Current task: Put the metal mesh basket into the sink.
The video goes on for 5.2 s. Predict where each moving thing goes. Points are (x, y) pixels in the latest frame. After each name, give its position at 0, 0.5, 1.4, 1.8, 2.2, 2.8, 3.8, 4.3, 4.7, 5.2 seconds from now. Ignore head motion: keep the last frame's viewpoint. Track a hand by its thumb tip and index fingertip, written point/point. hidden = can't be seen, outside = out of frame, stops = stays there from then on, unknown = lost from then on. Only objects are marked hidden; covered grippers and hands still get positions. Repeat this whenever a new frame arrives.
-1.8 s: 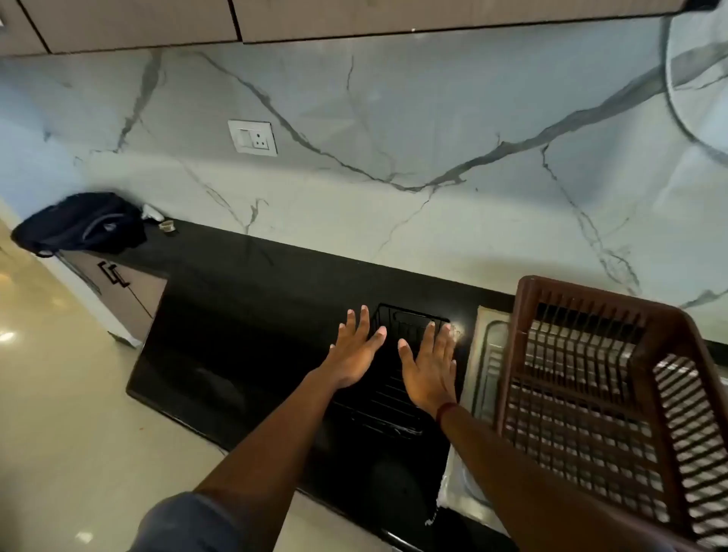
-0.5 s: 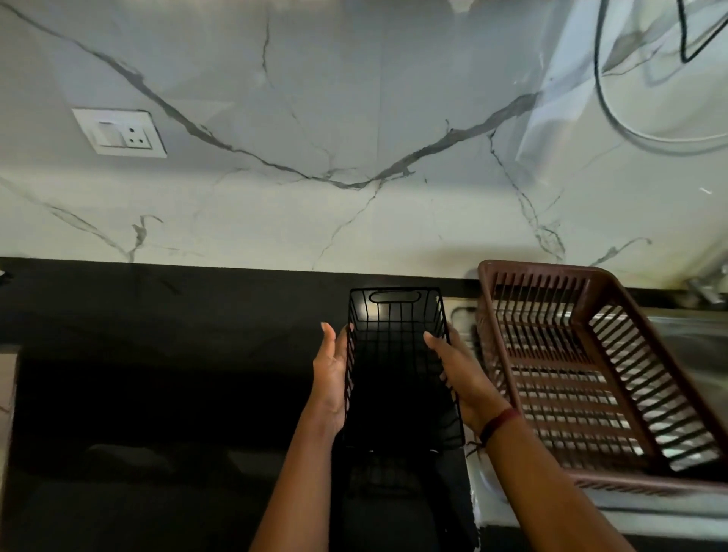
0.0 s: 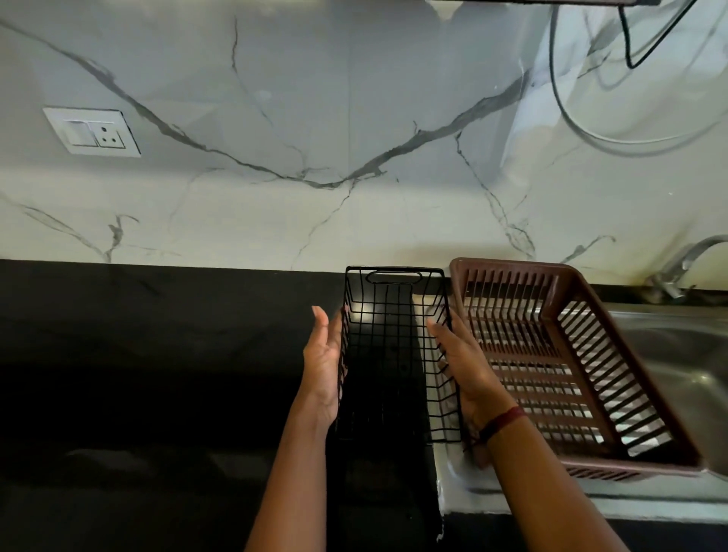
black wire mesh basket: (397, 353) (415, 361) (521, 360) (571, 382) (649, 388) outside outside outside outside outside
left hand: (320, 308)/(351, 306) (337, 316)/(362, 312) (461, 287)/(478, 298) (512, 300)/(510, 304) (592, 309)/(568, 308) outside/(663, 320) outside outside outside outside
right hand: (429, 317)/(442, 303) (450, 321)/(454, 303) (581, 328)/(572, 313) (631, 359)/(620, 342) (720, 361)/(693, 346) outside outside outside outside outside

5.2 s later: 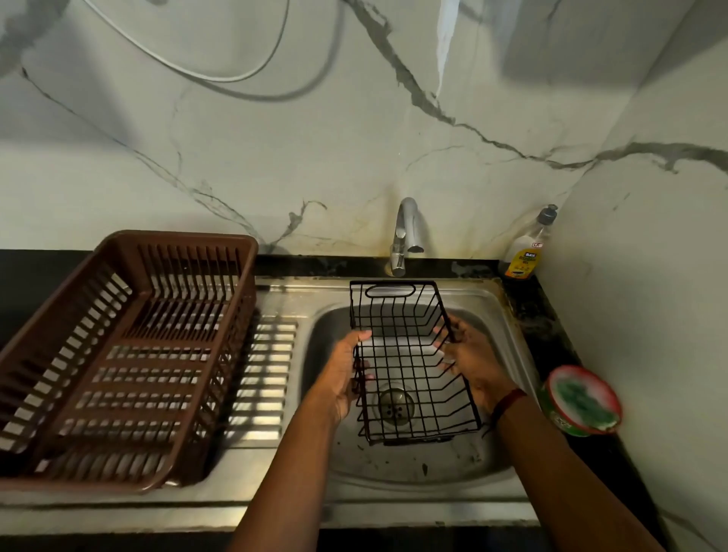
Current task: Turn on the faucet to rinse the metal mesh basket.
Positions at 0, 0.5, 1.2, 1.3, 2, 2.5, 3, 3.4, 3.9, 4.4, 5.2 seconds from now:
black wire mesh basket: (411, 362) (400, 347) (399, 355) (398, 355) (413, 354) (424, 351) (428, 351) (420, 351) (400, 347) (397, 348) (414, 336)
left hand: (374, 332)/(368, 343) (365, 337)/(361, 335) (359, 343)/(361, 347) (360, 342)/(362, 348) (376, 329)/(378, 337) (383, 331)/(383, 334) (389, 331)/(388, 330) (380, 329)/(380, 332) (371, 332)/(367, 331) (374, 329)/(348, 327) (373, 327)/(374, 336)
right hand: (444, 344)/(434, 321) (422, 304)/(421, 287) (375, 287)/(382, 262) (373, 284)/(379, 268) (381, 293)/(375, 299) (386, 289)/(389, 298) (378, 292)/(380, 301) (402, 287)/(406, 292) (398, 282)/(396, 284) (408, 299)/(405, 309) (388, 282)/(386, 291)

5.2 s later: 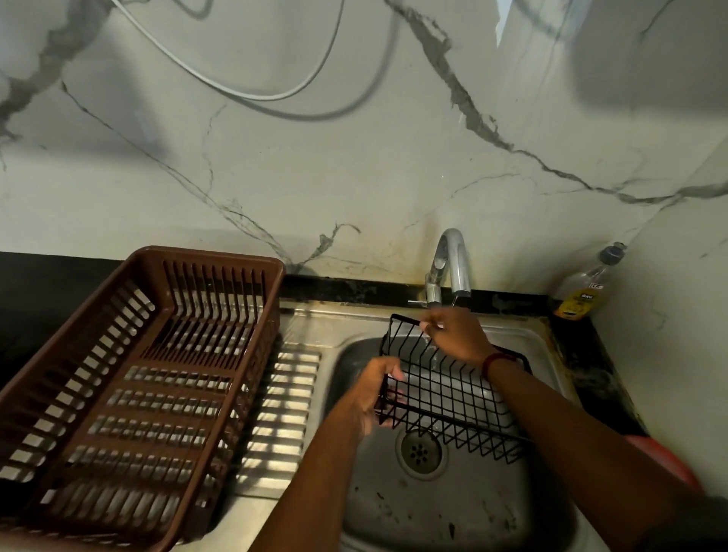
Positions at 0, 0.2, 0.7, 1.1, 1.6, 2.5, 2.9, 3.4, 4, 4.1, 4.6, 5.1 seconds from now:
black wire mesh basket: (453, 388) (450, 385) (458, 391) (444, 371) (441, 368) (423, 374) (417, 375) (421, 377) (431, 415) (434, 422) (456, 412) (470, 412)
left hand: (408, 379)/(407, 384) (410, 382)/(411, 384) (411, 379)/(413, 377) (398, 373)/(399, 373) (389, 371)/(391, 375) (367, 381)/(366, 379) (366, 383)/(365, 381) (373, 389)/(369, 383) (379, 342)/(380, 349) (401, 348)/(396, 355) (421, 391)/(414, 396) (430, 391)/(431, 397)
right hand: (424, 320)/(421, 330) (418, 332)/(415, 344) (414, 338)/(411, 341) (422, 332)/(419, 340) (430, 339)/(424, 343) (428, 345)/(430, 348) (451, 328)/(452, 335) (482, 346)/(480, 364) (471, 344)/(474, 361) (463, 342)/(468, 360) (447, 325)/(442, 329) (420, 339)/(418, 346)

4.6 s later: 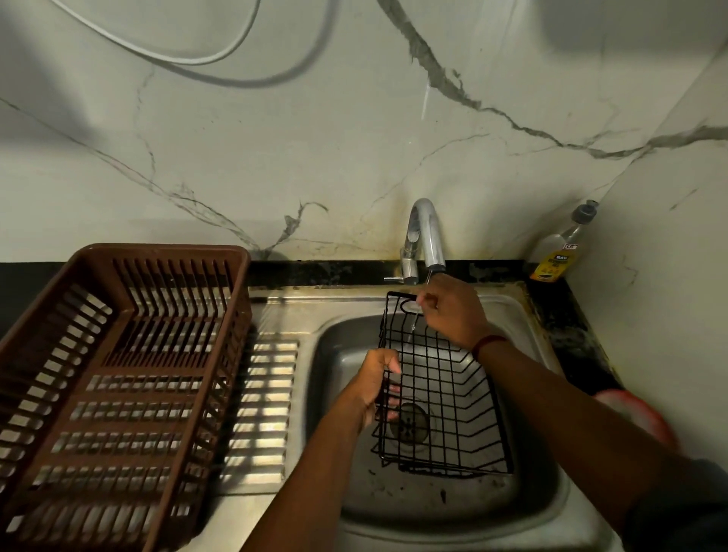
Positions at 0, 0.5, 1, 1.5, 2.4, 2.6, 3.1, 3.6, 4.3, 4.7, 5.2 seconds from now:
black wire mesh basket: (439, 387) (452, 386) (442, 376) (449, 379) (422, 371) (422, 376) (441, 384) (431, 362) (434, 353) (429, 349) (423, 358)
left hand: (402, 371)/(395, 376) (410, 370)/(413, 375) (406, 366)/(410, 365) (416, 369)/(418, 366) (404, 373)/(390, 372) (408, 367)/(387, 362) (374, 307)/(379, 329) (388, 334)/(388, 347) (391, 339)/(392, 349) (387, 345)/(388, 348) (378, 354)/(379, 354)
right hand: (425, 300)/(420, 304) (399, 317)/(398, 324) (409, 299)/(410, 309) (404, 311)/(402, 320) (436, 314)/(440, 321) (434, 316)/(437, 336) (429, 312)/(432, 330) (402, 288)/(401, 295) (412, 317)/(409, 321) (417, 320)/(414, 331) (417, 328)/(406, 332)

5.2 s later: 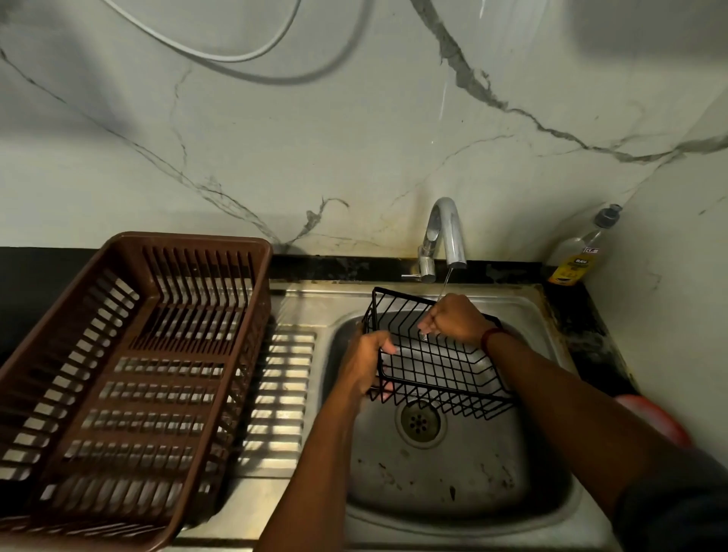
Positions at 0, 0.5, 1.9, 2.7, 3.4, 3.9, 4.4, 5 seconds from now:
black wire mesh basket: (439, 355) (427, 347) (420, 346) (437, 343) (455, 342) (453, 337) (436, 335) (463, 352)
left hand: (396, 348)/(396, 349) (379, 347)/(377, 346) (378, 360)/(373, 360) (392, 373)/(380, 324) (396, 364)/(387, 313) (396, 364)/(378, 309) (379, 363)/(380, 310) (403, 331)/(377, 312)
right hand: (432, 325)/(422, 330) (440, 321)/(439, 324) (468, 307)/(477, 300) (460, 325)/(460, 315) (396, 368)/(388, 324) (396, 344)/(421, 310) (437, 351)/(438, 313) (424, 341)/(423, 306)

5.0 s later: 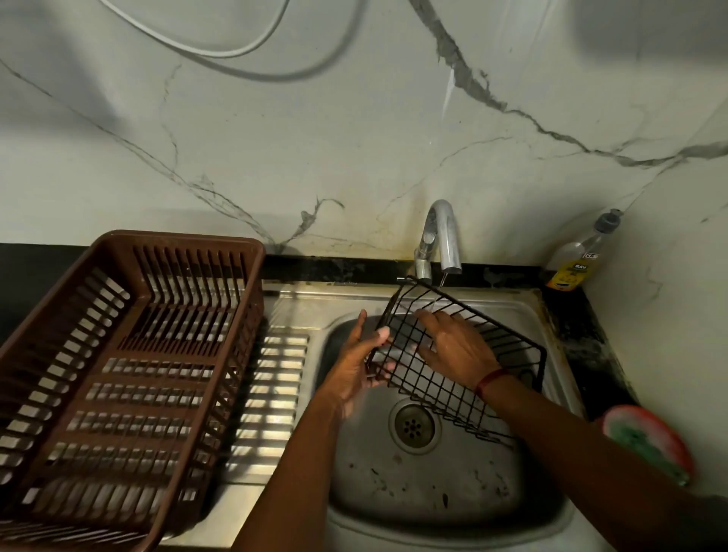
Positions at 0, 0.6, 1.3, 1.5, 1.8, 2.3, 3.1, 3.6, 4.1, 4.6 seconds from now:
black wire mesh basket: (457, 359) (440, 354) (446, 361) (443, 360) (443, 357) (447, 358) (428, 365) (409, 351) (423, 377) (420, 377)
left hand: (395, 337)/(370, 316) (413, 379)/(380, 326) (412, 379)/(388, 317) (407, 375)/(388, 312) (407, 374)/(384, 309) (410, 374)/(384, 308) (401, 390)/(365, 329) (394, 382)/(356, 329) (354, 304)/(364, 313) (368, 305)/(363, 315)
right hand: (418, 347)/(418, 310) (410, 337)/(421, 319) (411, 338)/(429, 301) (393, 371)/(389, 329) (398, 359)/(406, 317) (416, 337)/(437, 301) (418, 361)/(416, 347) (461, 337)/(457, 351) (462, 338)/(458, 354) (425, 320)/(433, 331)

